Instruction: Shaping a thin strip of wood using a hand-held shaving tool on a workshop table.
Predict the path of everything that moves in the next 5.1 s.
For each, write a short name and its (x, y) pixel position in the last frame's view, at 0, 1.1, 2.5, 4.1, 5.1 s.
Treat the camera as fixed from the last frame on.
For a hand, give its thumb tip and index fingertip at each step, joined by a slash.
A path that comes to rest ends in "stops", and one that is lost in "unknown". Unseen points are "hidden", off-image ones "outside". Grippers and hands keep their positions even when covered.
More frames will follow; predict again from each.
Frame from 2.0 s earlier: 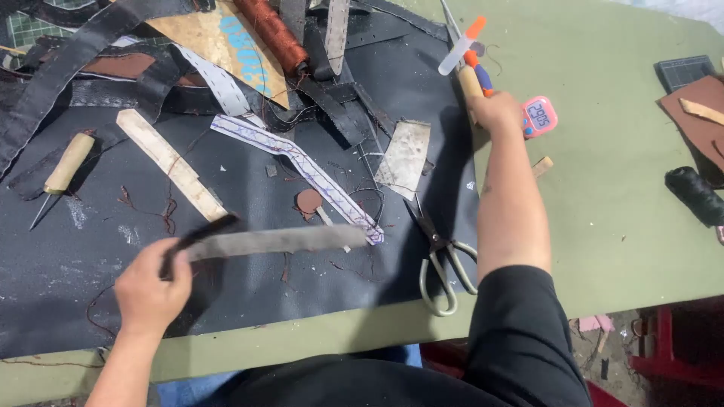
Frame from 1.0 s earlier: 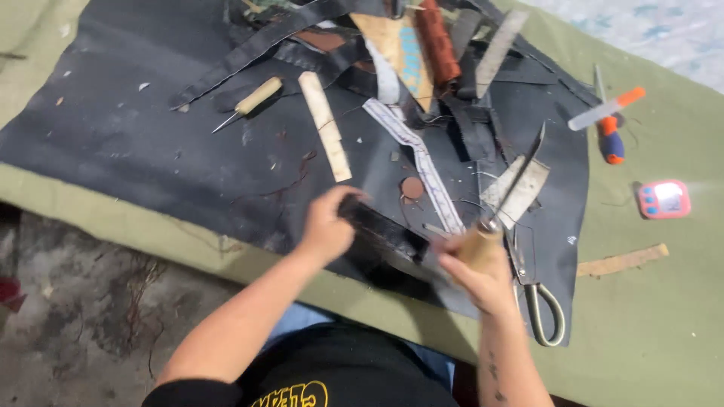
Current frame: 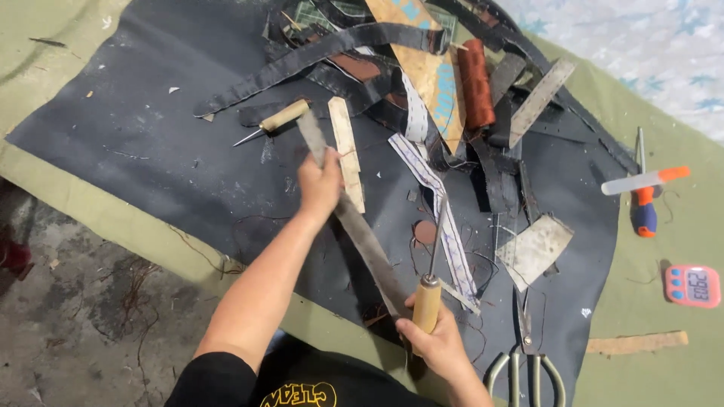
flat chisel with wooden handle: (430, 280) (463, 289) (540, 274) (471, 171) (500, 105)
black leather strap with grey back: (356, 226) (339, 219) (464, 219) (535, 237) (537, 127)
awl with wooden handle: (276, 120) (276, 120) (243, 53) hidden (223, 115)
white and black strap with purple markings: (441, 203) (441, 203) (441, 203) (459, 190) (473, 168)
left hand: (330, 151)/(338, 161) (294, 133)/(312, 155) (299, 134)/(296, 117) unknown
right hand: (398, 321)/(408, 307) (418, 317)/(430, 305) (489, 287)/(503, 280) (466, 198)/(486, 190) (468, 134)/(488, 122)

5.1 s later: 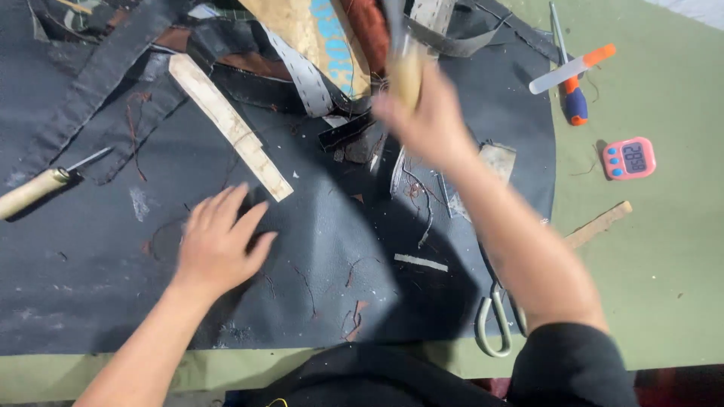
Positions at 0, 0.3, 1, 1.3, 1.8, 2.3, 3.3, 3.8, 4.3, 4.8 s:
flat chisel with wooden handle: (404, 47) (398, 230) (363, 298) (373, 282) (377, 283) (344, 312) (355, 311) (330, 276) (325, 275) (346, 318)
pale pointed wood strip: (231, 127) (228, 132) (262, 216) (268, 217) (272, 195) (288, 224) (284, 216) (283, 220) (281, 218) (274, 220)
white and black strap with purple markings: (398, 127) (399, 90) stops
left hand: (266, 230)/(257, 203) (290, 190)/(275, 166) (319, 285)/(302, 246) (316, 269)/(301, 238) (298, 247)/(296, 246) (341, 321)/(324, 279) (342, 319)/(324, 281) (338, 320)/(326, 279) (337, 324)/(328, 279) (342, 322)/(324, 284)
right hand: (379, 98)/(396, 72) (396, 285)/(406, 222) (418, 381)/(389, 311) (386, 346)/(394, 305) (386, 343)/(394, 299) (350, 364)/(355, 339) (364, 364)/(371, 333) (335, 327)/(344, 295) (331, 329)/(340, 302) (353, 375)/(360, 345)

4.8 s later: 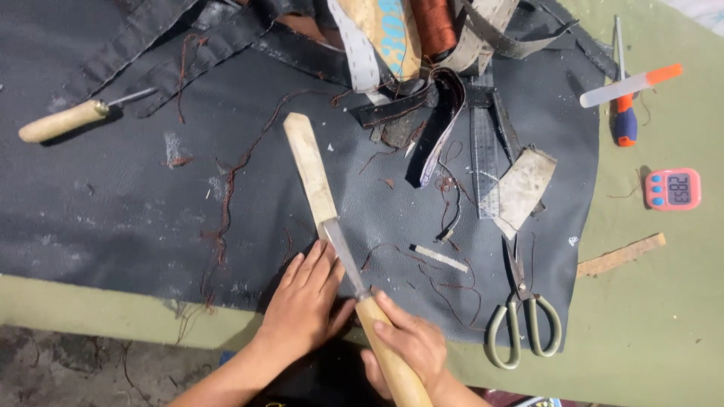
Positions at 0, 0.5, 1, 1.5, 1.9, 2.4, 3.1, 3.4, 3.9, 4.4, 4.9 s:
flat chisel with wooden handle: (364, 297) (363, 311) (356, 277) (345, 285) (362, 288) (353, 275) (338, 240) (343, 258) (335, 240) (323, 217) (324, 217)
pale pointed wood strip: (315, 181) (313, 189) (303, 180) (305, 184) (306, 177) (304, 172) (305, 174) (306, 177) (304, 172) stops
left hand: (355, 303)/(343, 263) (354, 305)/(343, 261) (356, 304)/(341, 255) (355, 302)/(341, 246) (356, 294)/(341, 245) (353, 290)/(342, 250) (346, 293)/(340, 246) (346, 296)/(342, 251) (348, 292)/(342, 245) stops
right hand: (364, 355)/(376, 327) outside/(381, 361) (367, 363)/(383, 336) (342, 349)/(352, 310) (357, 335)/(367, 308) (353, 321)/(359, 292) (335, 286)/(343, 262) (338, 301)/(346, 274) (332, 282)/(341, 254) (322, 263)/(330, 236) (325, 262)/(330, 238)

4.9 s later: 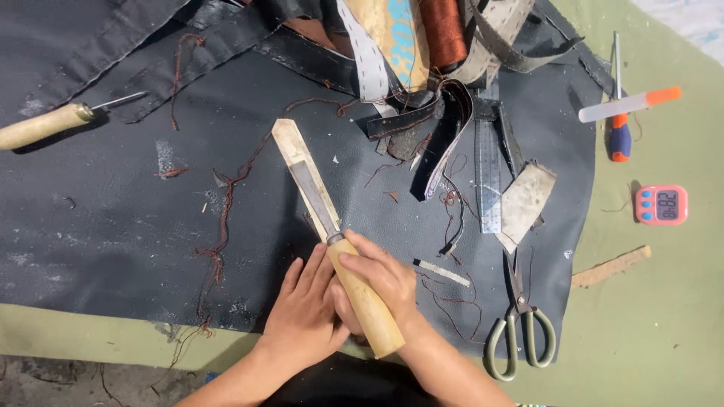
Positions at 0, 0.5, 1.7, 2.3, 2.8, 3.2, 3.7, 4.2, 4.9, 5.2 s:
flat chisel with wooden handle: (336, 240) (332, 246) (322, 211) (397, 308) (403, 305) (409, 295) (369, 305) (361, 279) (371, 284) (372, 307)
pale pointed wood strip: (308, 183) (306, 185) (309, 183) (315, 196) (316, 199) (317, 195) (317, 211) (313, 207) (313, 213) (315, 214)
left hand: (352, 309)/(346, 257) (349, 310)/(345, 258) (361, 309)/(342, 260) (361, 302)/(343, 265) (354, 281)/(336, 241) (349, 271)/(339, 271) (354, 301)/(345, 257) (357, 299)/(347, 258) stops
right hand: (337, 288)/(343, 262) (332, 293)/(339, 269) (319, 252)/(327, 231) (412, 357)/(415, 323) (410, 373)/(420, 325) (402, 358)/(417, 324) (367, 358)/(376, 333) (363, 329)/(369, 306) (372, 335)/(378, 310) (370, 353)/(379, 333)

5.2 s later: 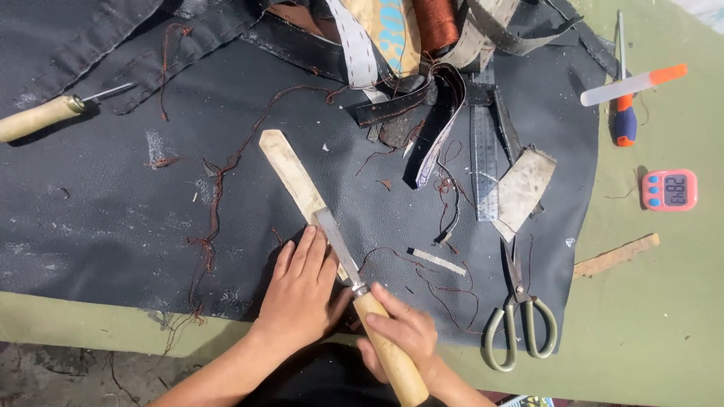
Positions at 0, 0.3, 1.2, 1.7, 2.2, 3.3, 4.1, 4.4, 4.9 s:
flat chisel with wooden handle: (361, 292) (342, 242) (333, 244) (331, 239) (329, 239) (316, 224) (331, 258) (316, 232) (297, 203)
left hand: (353, 288)/(338, 245) (344, 294)/(341, 245) (338, 296)/(339, 244) (344, 295)/(340, 241) (342, 295)/(339, 241) (340, 291)/(339, 243) (344, 299)/(340, 245) stops
right hand: (359, 338)/(367, 317) (338, 296)/(350, 270) (326, 296)/(338, 269) (325, 288)/(336, 261) (323, 289)/(333, 263) (315, 275)/(320, 248) (329, 306)/(334, 284) (316, 281)/(317, 261) (301, 249)/(300, 231)

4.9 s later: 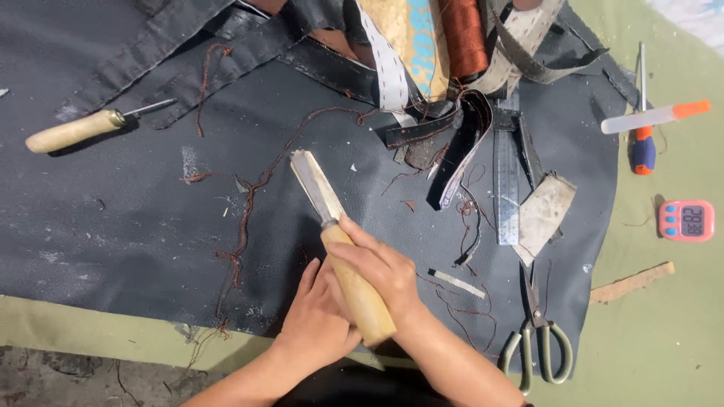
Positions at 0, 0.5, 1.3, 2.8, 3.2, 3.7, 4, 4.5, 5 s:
flat chisel with wooden handle: (330, 225) (335, 219) (357, 262) (364, 286) (362, 274) (345, 266) (324, 239) (328, 233) (448, 313)
pale pointed wood strip: (327, 208) (327, 209) (333, 214) (334, 217) (333, 209) (332, 211) (333, 211) (331, 209) (341, 226)
left hand: (370, 314)/(362, 262) (366, 314)/(361, 261) (368, 311)/(363, 263) (366, 317)/(364, 273) (372, 316)/(362, 272) (363, 317)/(366, 268) (366, 317)/(368, 269) (362, 315)/(364, 267) (348, 280)/(352, 253)
right hand: (331, 270)/(332, 253) (339, 265)/(339, 248) (354, 307)/(360, 288) (360, 334)/(369, 314) (361, 323)/(370, 298) (343, 317)/(347, 296) (324, 282)/(325, 268) (331, 284)/(336, 260) (468, 349)/(470, 314)

